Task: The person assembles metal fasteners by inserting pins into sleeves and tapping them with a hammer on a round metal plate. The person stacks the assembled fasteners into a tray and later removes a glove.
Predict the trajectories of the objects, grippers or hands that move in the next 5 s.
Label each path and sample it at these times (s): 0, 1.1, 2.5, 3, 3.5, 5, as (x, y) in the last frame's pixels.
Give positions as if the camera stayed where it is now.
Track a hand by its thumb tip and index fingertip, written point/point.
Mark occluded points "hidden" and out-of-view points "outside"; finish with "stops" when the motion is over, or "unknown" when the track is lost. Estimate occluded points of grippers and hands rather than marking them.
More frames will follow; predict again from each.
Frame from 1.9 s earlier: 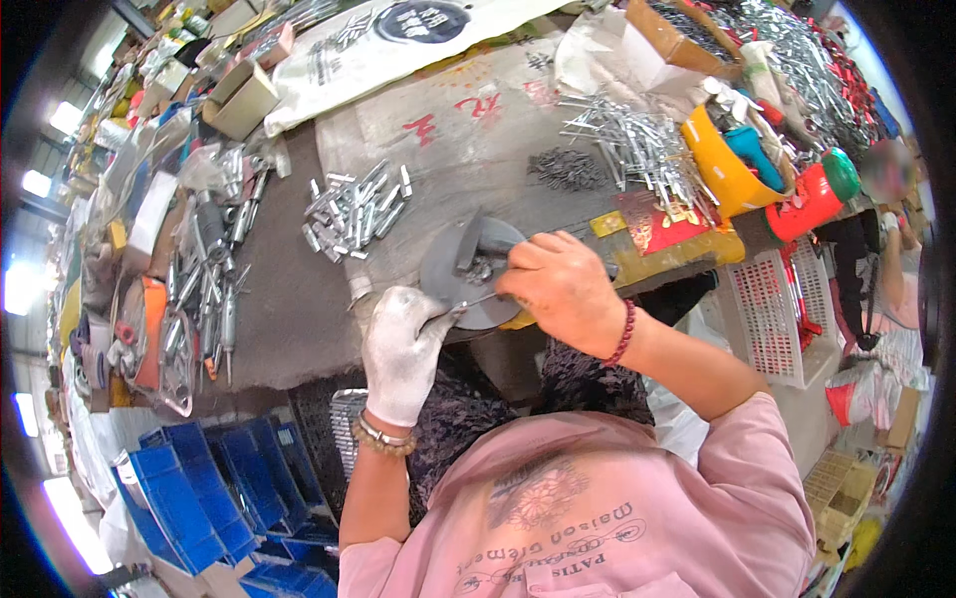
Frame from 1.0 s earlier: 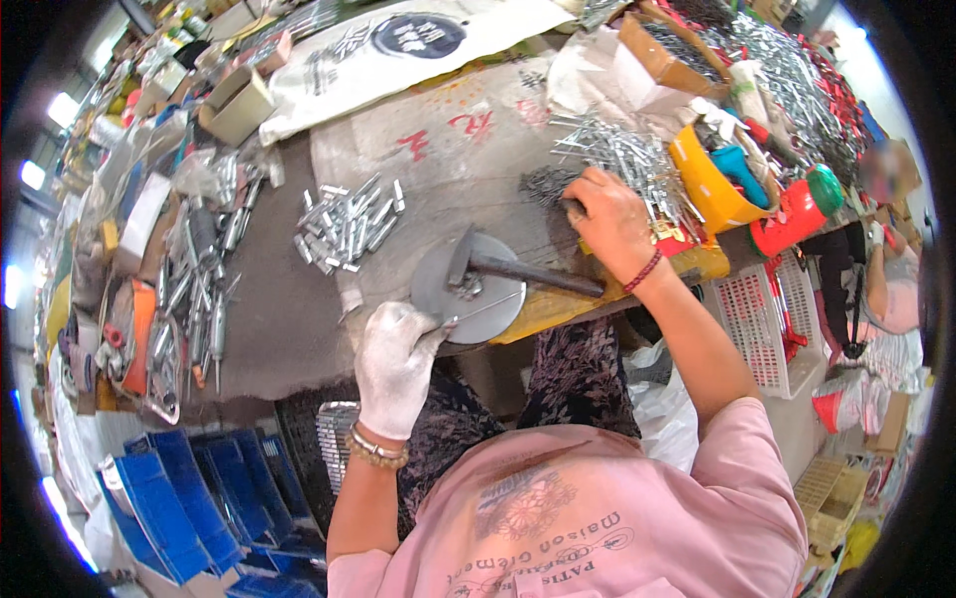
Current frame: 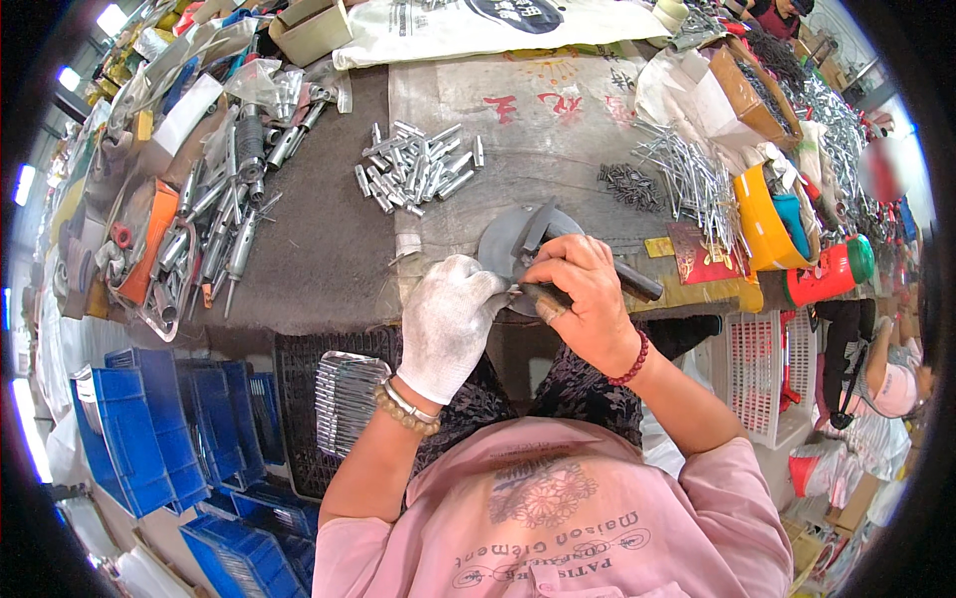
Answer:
dark hammer: (586, 254) (584, 275) (570, 250) stops
silver metal sleeve: (509, 290) (504, 288) (487, 310) (342, 407) (333, 414) hidden
thin silver rod: (524, 290) (549, 292) (507, 357) hidden hidden hidden
left hand: (497, 300)/(497, 292) (497, 302)/(496, 292) (494, 342)/(463, 294) (355, 415)/(338, 404) (340, 417)/(325, 412) (279, 373)/(267, 367)
right hand: (539, 300)/(534, 281) (607, 305)/(582, 265) (522, 396)/(512, 370) (540, 381)/(516, 343) (542, 378)/(514, 348) (528, 391)/(510, 362)

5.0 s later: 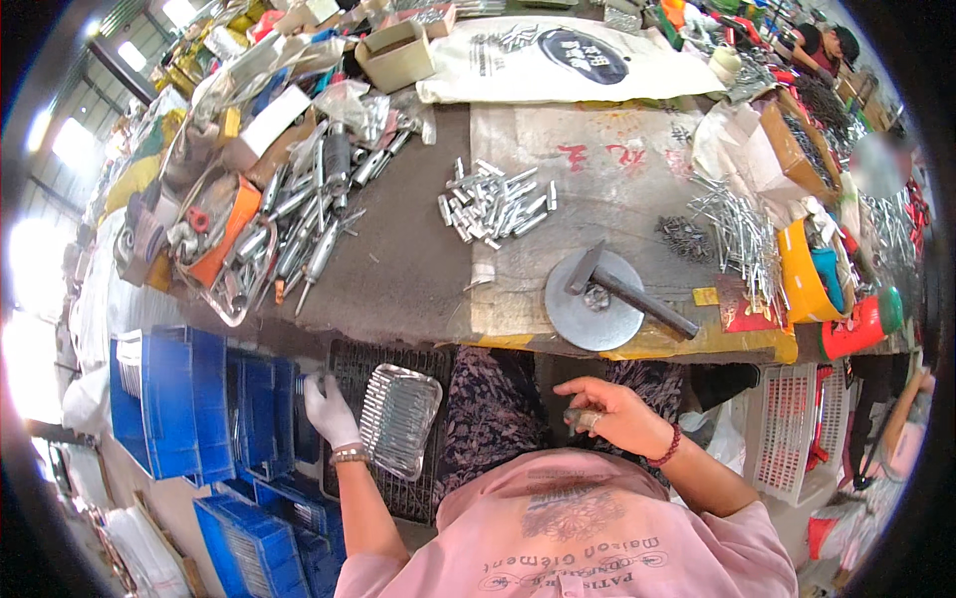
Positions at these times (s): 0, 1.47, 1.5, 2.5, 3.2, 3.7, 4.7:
pile of silver metal sleeves: (496, 205) (506, 232) (496, 238) stops
left hand: (331, 377)/(319, 370) (462, 248)/(450, 231) (454, 246)/(441, 226) (570, 328)/(570, 317) (555, 327)/(552, 318) (547, 333)/(552, 324) (549, 337)/(552, 319)
right hand: (571, 421)/(558, 392) (575, 418)/(560, 390) (577, 417)/(562, 389) (739, 302)/(753, 275) (613, 349)/(615, 335) (622, 342)/(619, 338) (687, 264)/(692, 251)

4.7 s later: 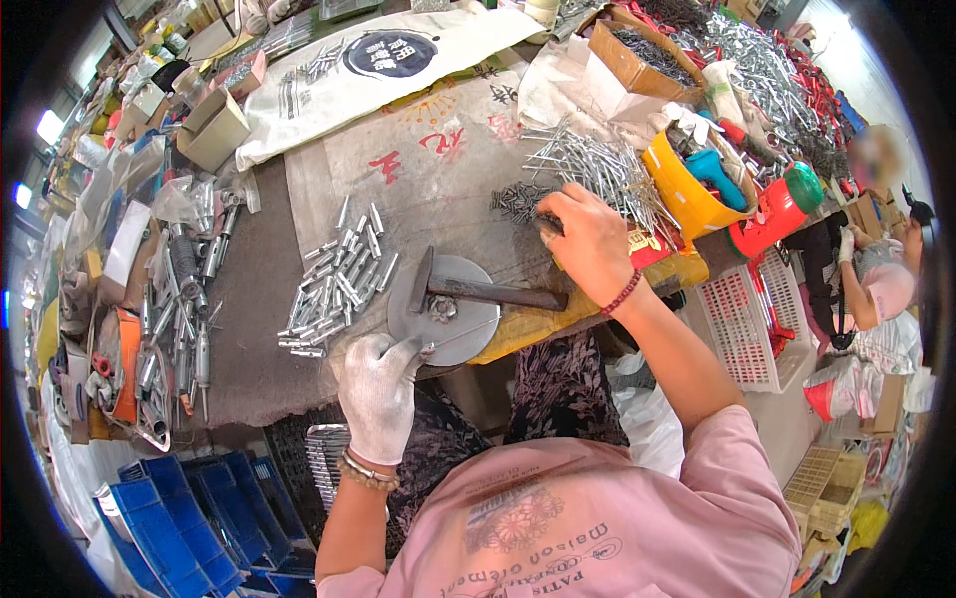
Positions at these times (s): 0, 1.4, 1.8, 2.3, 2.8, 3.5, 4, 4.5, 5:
right hand: (546, 229)/(546, 213) (459, 343)/(450, 329) (455, 345)/(447, 330) (450, 351)/(446, 341) (480, 338)/(459, 314) (453, 336)/(406, 303) (441, 346)/(385, 329) (443, 341)/(392, 324) (442, 346)/(391, 310)

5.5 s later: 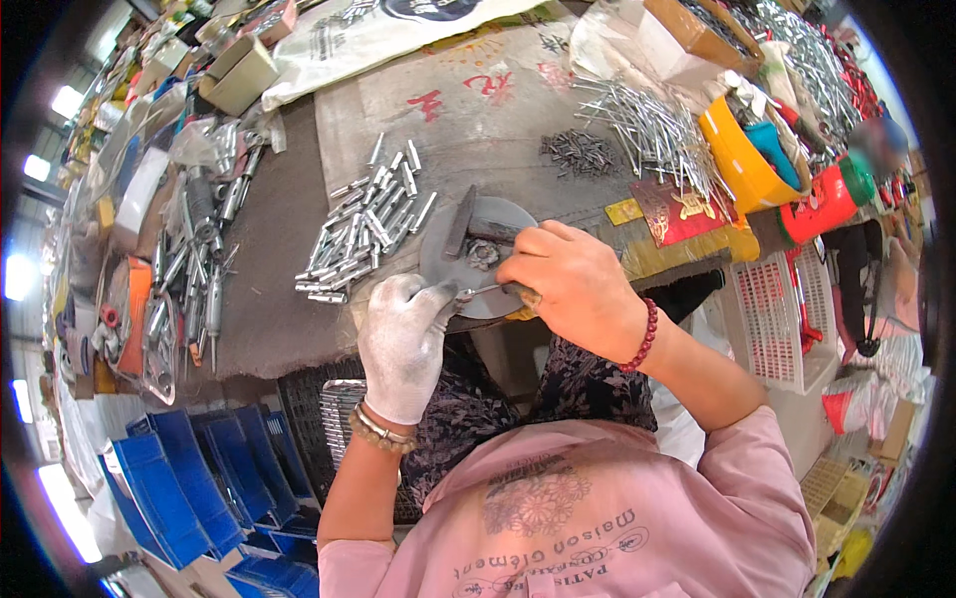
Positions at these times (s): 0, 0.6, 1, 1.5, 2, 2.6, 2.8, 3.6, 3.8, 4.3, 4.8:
dark hammer: (508, 235) (508, 235) (508, 235) (518, 251) (520, 272) (523, 239) stops
silver metal sleeve: (462, 296) (458, 297) (458, 295) (466, 293) (468, 291) (469, 295) (469, 293) (369, 390) (352, 454) (349, 442) hidden
thin silver rod: (487, 289) (484, 291) (477, 291) (511, 280) (501, 280) (505, 298) (508, 330) (408, 414) hidden hidden hidden
left hand: (453, 308)/(449, 292) (445, 310)/(447, 291) (447, 309)/(446, 288) (456, 308)/(454, 293) (461, 305)/(455, 295) (459, 304)/(454, 289) (450, 319)/(440, 295) (383, 404)/(355, 390) (363, 450)/(346, 447) (358, 440)/(343, 443) (296, 368)/(284, 358)
right hand: (527, 292)/(512, 277) (519, 297)/(519, 290) (512, 298)/(513, 291) (571, 282)/(535, 232) (578, 306)/(528, 269) (550, 312)/(544, 302) (536, 362)/(529, 338) (528, 394)/(492, 356) (531, 399)/(498, 370) (533, 390)/(501, 368) (513, 403)/(485, 377)

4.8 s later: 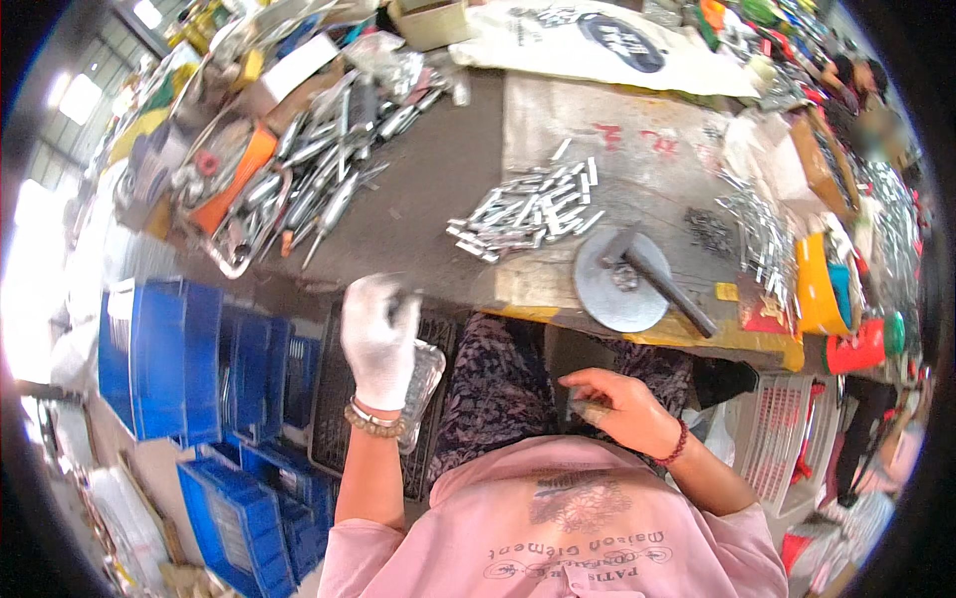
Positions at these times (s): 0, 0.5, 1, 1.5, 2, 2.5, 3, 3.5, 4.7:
silver metal sleeve: hidden hidden (512, 274) (604, 298) (605, 304) (598, 302) stops
thin silver rod: hidden hidden hidden hidden (671, 301) (631, 309) (629, 308) (616, 308) (607, 307)
left hand: (401, 297)/(398, 283) (466, 262)/(457, 245) (502, 282)/(501, 269) (595, 303)/(599, 295) (595, 308)/(595, 300) (583, 309)/(588, 297) (580, 307)/(588, 295) (579, 309)/(582, 300) (582, 309)/(585, 303)
right hand: (582, 410)/(568, 379) (626, 414)/(616, 381) (757, 305)/(764, 289) (735, 242)/(739, 222) (668, 316)/(674, 305) (665, 329)/(664, 326) (662, 323)/(664, 322) (649, 316)/(644, 309) (621, 311)/(614, 265)

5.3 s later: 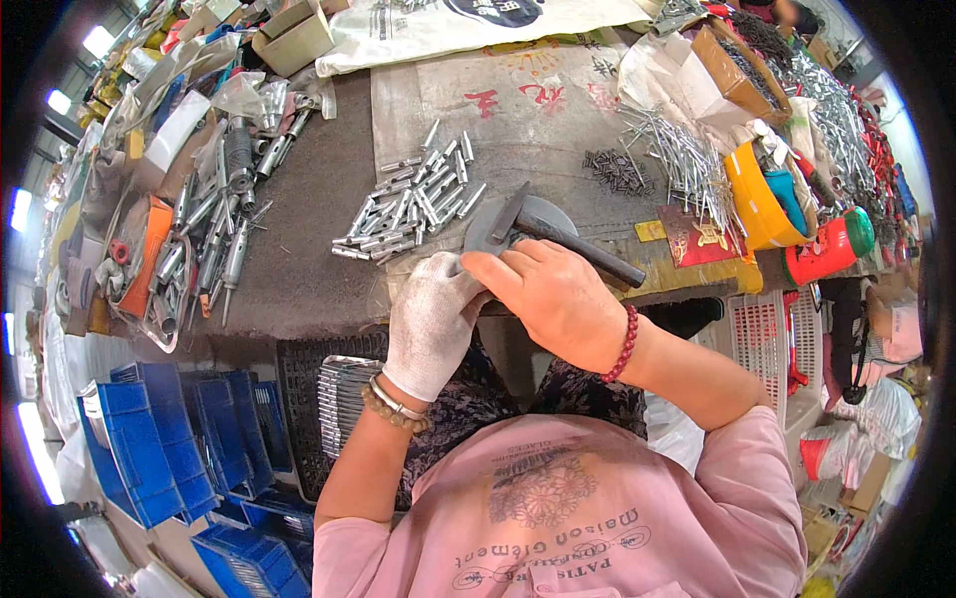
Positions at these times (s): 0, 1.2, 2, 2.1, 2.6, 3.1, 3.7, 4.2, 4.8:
dark hammer: (565, 238) (542, 287) (563, 242) stops
silver metal sleeve: hidden (487, 286) (495, 283) (498, 291) (407, 335) (336, 436) (334, 429) hidden hidden
thin silver rod: hidden hidden (521, 322) (520, 335) (442, 375) hidden hidden hidden hidden
left hand: (483, 295)/(482, 284) (477, 295)/(479, 284) (474, 313)/(466, 272) (479, 319)/(459, 273) (417, 359)/(388, 329) (342, 433)/(327, 431) (343, 427)/(320, 425) (312, 416)/(300, 414) (365, 274)/(345, 258)
right hand: (512, 293)/(468, 261) (583, 322)/(549, 280) (544, 360)/(538, 333) (537, 374)/(529, 348) (532, 392)/(499, 351) (523, 382)/(500, 359) (528, 383)/(503, 363) (523, 391)/(501, 367) (561, 391)/(541, 364)

